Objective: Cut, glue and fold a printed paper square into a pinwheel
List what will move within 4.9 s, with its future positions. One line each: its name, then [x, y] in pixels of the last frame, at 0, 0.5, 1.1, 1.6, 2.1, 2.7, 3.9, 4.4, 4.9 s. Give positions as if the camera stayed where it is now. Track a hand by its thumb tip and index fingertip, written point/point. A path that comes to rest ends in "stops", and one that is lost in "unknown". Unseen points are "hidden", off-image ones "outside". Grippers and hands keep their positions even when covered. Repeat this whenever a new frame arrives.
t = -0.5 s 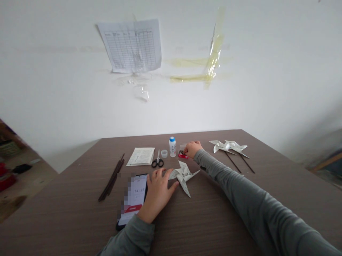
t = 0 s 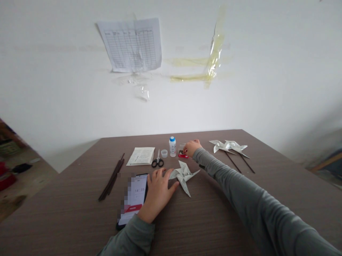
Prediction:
small metal thumbtack: hidden hidden [190, 154] [191, 165] [192, 168] hidden hidden hidden hidden
left hand: [172, 182]/[174, 171] [172, 181]/[173, 170] [174, 178]/[175, 174] [175, 171]/[175, 173] [173, 172]/[175, 172] [177, 169]/[178, 169] [180, 172]/[180, 171] [181, 173]/[181, 171] [182, 172]/[183, 171]
right hand: [186, 153]/[183, 156] [186, 151]/[185, 152] [190, 157]/[188, 156] [189, 166]/[190, 167] [190, 169]/[191, 170] [187, 175]/[186, 174] stops

